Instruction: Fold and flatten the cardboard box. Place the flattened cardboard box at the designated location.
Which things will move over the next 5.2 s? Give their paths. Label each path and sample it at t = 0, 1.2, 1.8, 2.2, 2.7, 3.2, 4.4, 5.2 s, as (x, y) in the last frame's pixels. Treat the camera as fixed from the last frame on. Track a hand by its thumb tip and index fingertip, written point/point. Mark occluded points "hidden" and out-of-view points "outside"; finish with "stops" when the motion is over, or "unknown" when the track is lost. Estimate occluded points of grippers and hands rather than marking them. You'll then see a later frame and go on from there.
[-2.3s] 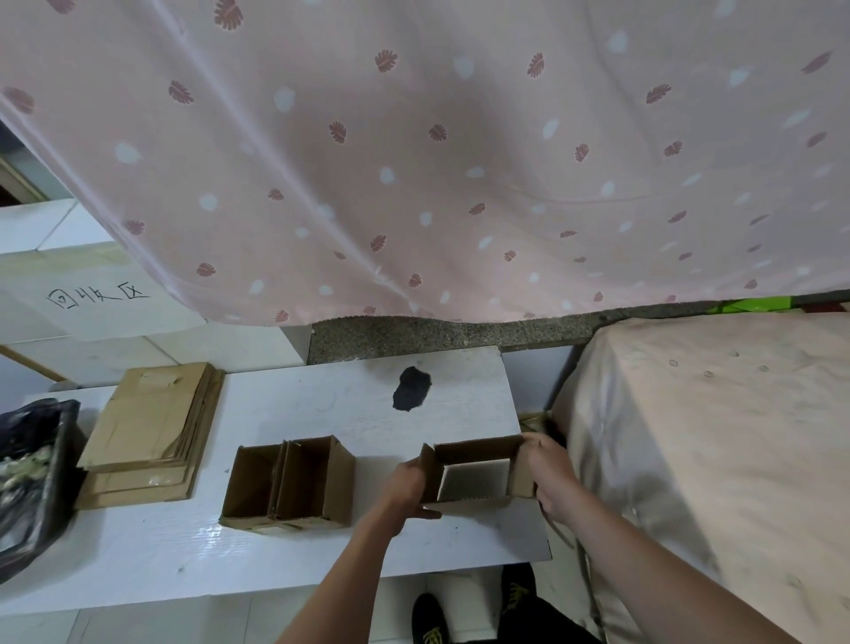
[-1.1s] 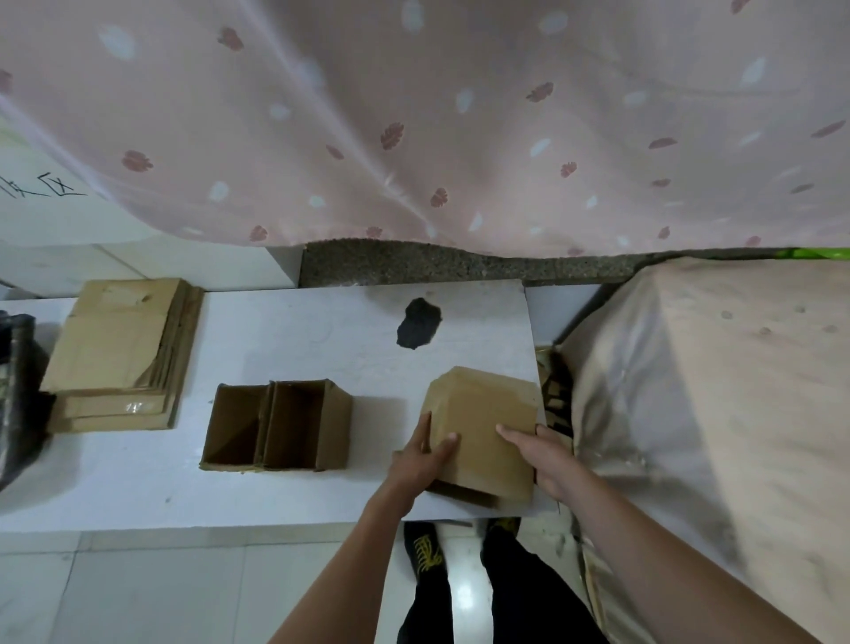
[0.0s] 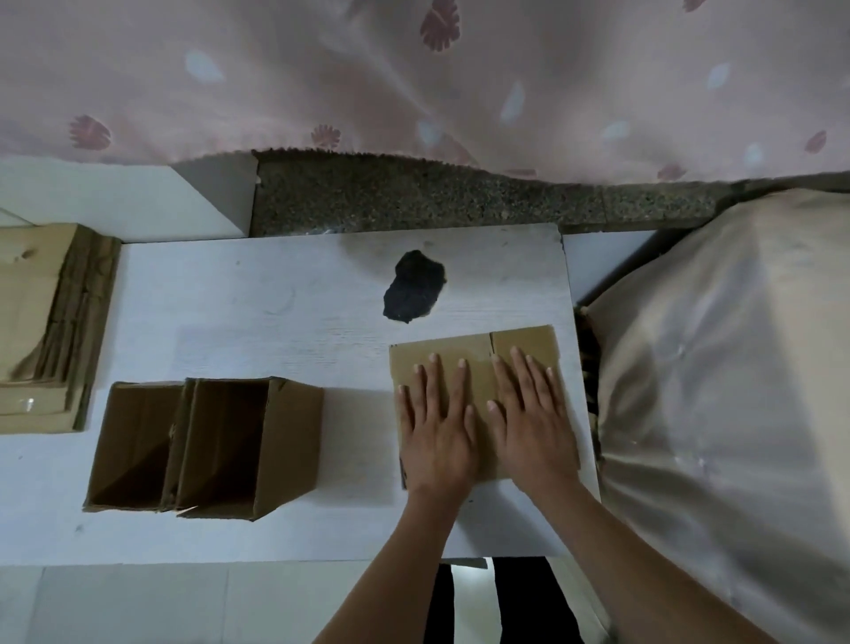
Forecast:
wide brown cardboard box: (478, 405) (484, 403) (487, 392) (347, 525) outside outside outside outside
left hand: (465, 406)/(455, 362) (496, 412)/(451, 355) (460, 397)/(368, 315) (256, 627)/(238, 601) outside outside outside outside
right hand: (494, 399)/(504, 358) (519, 400)/(549, 377) (498, 356)/(507, 357) (310, 528)/(360, 510) outside outside outside outside

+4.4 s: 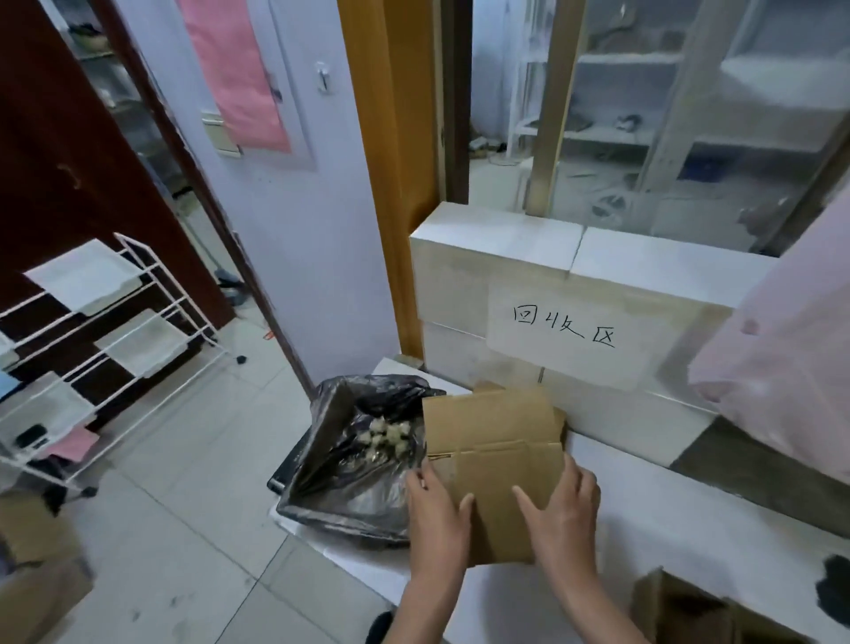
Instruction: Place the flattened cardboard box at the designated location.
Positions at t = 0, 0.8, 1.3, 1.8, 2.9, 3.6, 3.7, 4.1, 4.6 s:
wide brown cardboard box: (494, 471) (499, 441) stops
left hand: (467, 490)/(424, 455) (467, 447)/(453, 406) (473, 437)/(463, 397) (473, 435)/(474, 403) (500, 434)/(495, 409) (516, 440)/(507, 435) (516, 451)/(509, 443) (531, 577)/(524, 552) outside
right hand: (518, 498)/(567, 466) (512, 464)/(564, 461) (514, 455)/(555, 456) (516, 448)/(555, 457) (509, 435)/(534, 421) (542, 441)/(563, 450) (540, 463)/(566, 470) (561, 611)/(596, 627) outside

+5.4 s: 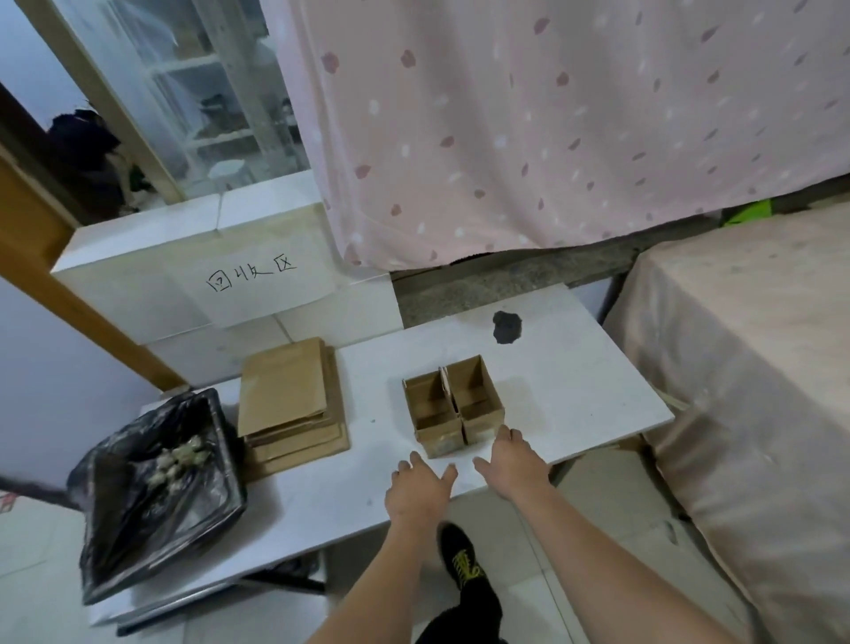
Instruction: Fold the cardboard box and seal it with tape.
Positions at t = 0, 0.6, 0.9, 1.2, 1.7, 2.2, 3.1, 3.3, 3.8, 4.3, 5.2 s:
small brown cardboard box: (475, 396) (473, 392) (480, 376) (480, 362) (487, 348) (493, 348) (547, 362) (550, 371) stops
small brown cardboard box: (433, 412) (432, 407) (436, 393) (436, 378) (417, 363) stops
left hand: (450, 464)/(414, 452) (460, 431)/(414, 432) (470, 404)/(418, 406) (472, 379)/(420, 384) (438, 375)/(395, 365) (454, 381)/(434, 405) (561, 361)/(526, 338) (568, 373)/(541, 341) (577, 369)/(534, 347) (580, 366)/(532, 357) (576, 377)/(551, 333)
right hand: (475, 454)/(502, 429) (459, 421)/(496, 378) (471, 405)/(505, 370) (469, 387)/(502, 356) (485, 368)/(510, 339) (499, 350)/(513, 354) (571, 363)/(538, 317) (572, 370)/(544, 337) (556, 365)/(549, 348) (554, 355)/(556, 353) (577, 340)/(568, 338)

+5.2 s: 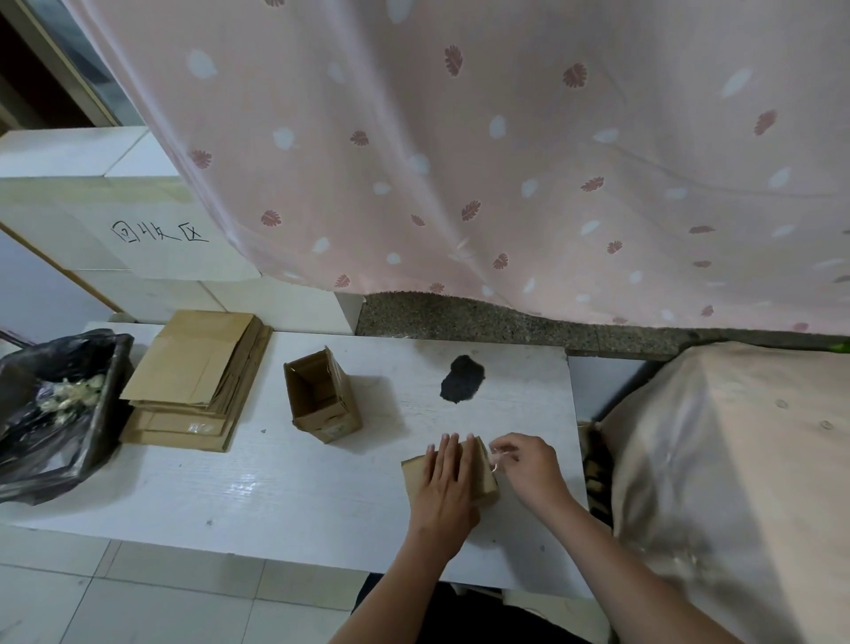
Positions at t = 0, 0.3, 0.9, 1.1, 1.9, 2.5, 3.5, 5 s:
small brown cardboard box: (453, 478) (457, 472) (451, 467) (445, 465) (443, 463) (442, 463) (442, 463) (477, 456)
piece of clear tape: (497, 461) (490, 461) (486, 453) (489, 453) (489, 443) (475, 458) (481, 456) (499, 442)
left hand: (477, 501)/(466, 433) (463, 504)/(473, 438) (427, 500)/(436, 436) (417, 501)/(423, 440) (462, 472)/(440, 433) (464, 472)/(440, 430) (462, 470)/(438, 429) (458, 487)/(469, 422)
right hand: (499, 455)/(490, 447) (494, 451)/(483, 451) (501, 445)/(486, 429) (501, 448)/(477, 449) (484, 453)/(483, 437) (474, 453)/(473, 456) (486, 450)/(459, 439) (490, 442)/(497, 434)

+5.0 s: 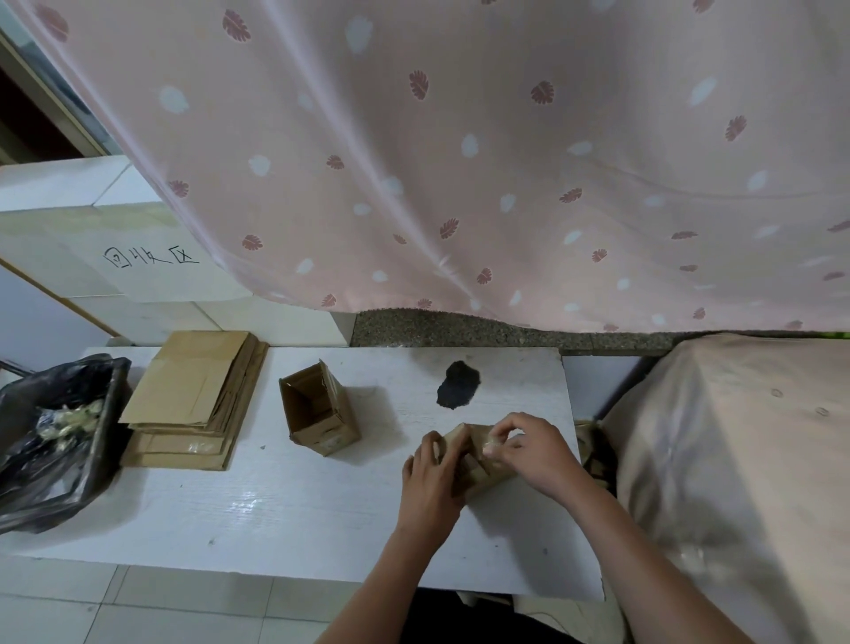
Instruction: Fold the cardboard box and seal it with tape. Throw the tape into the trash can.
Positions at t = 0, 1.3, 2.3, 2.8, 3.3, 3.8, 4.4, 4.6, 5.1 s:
piece of clear tape: (494, 447) (470, 459) (489, 440) (449, 470) (302, 499) (22, 558) outside outside (37, 419)
left hand: (457, 495)/(464, 428) (473, 476)/(440, 427) (470, 474)/(441, 429) (433, 498)/(403, 455) (250, 530)/(233, 503) outside outside outside outside
right hand: (486, 448)/(492, 440) (468, 459)/(457, 451) (485, 435)/(483, 419) (438, 463)/(435, 450) (298, 505)/(304, 506) (10, 569)/(22, 562) outside outside (41, 423)/(43, 410)

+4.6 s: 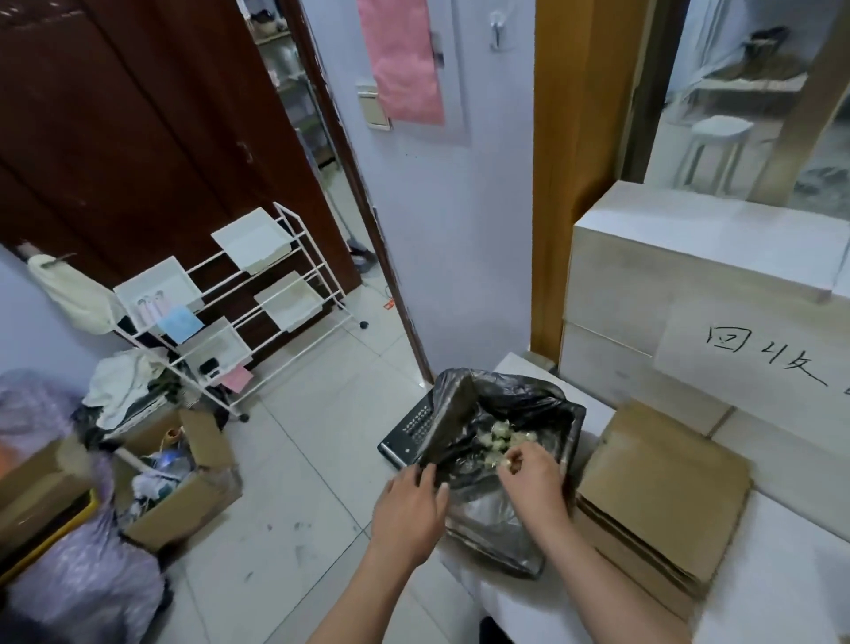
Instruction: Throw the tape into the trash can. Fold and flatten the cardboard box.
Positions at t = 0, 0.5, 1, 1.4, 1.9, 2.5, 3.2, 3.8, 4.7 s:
piece of clear tape: (509, 462) (498, 432) hidden hidden hidden hidden hidden hidden hidden
left hand: (444, 478)/(434, 461) (455, 418)/(447, 409) (461, 413)/(453, 405) (443, 418)/(434, 417) (447, 397)/(437, 397) (548, 500)/(535, 478) outside outside outside
right hand: (505, 465)/(505, 463) (500, 439)/(504, 425) (502, 430)/(504, 422) (476, 412)/(490, 410) (481, 407)/(502, 401) (628, 548)/(639, 540) outside unknown

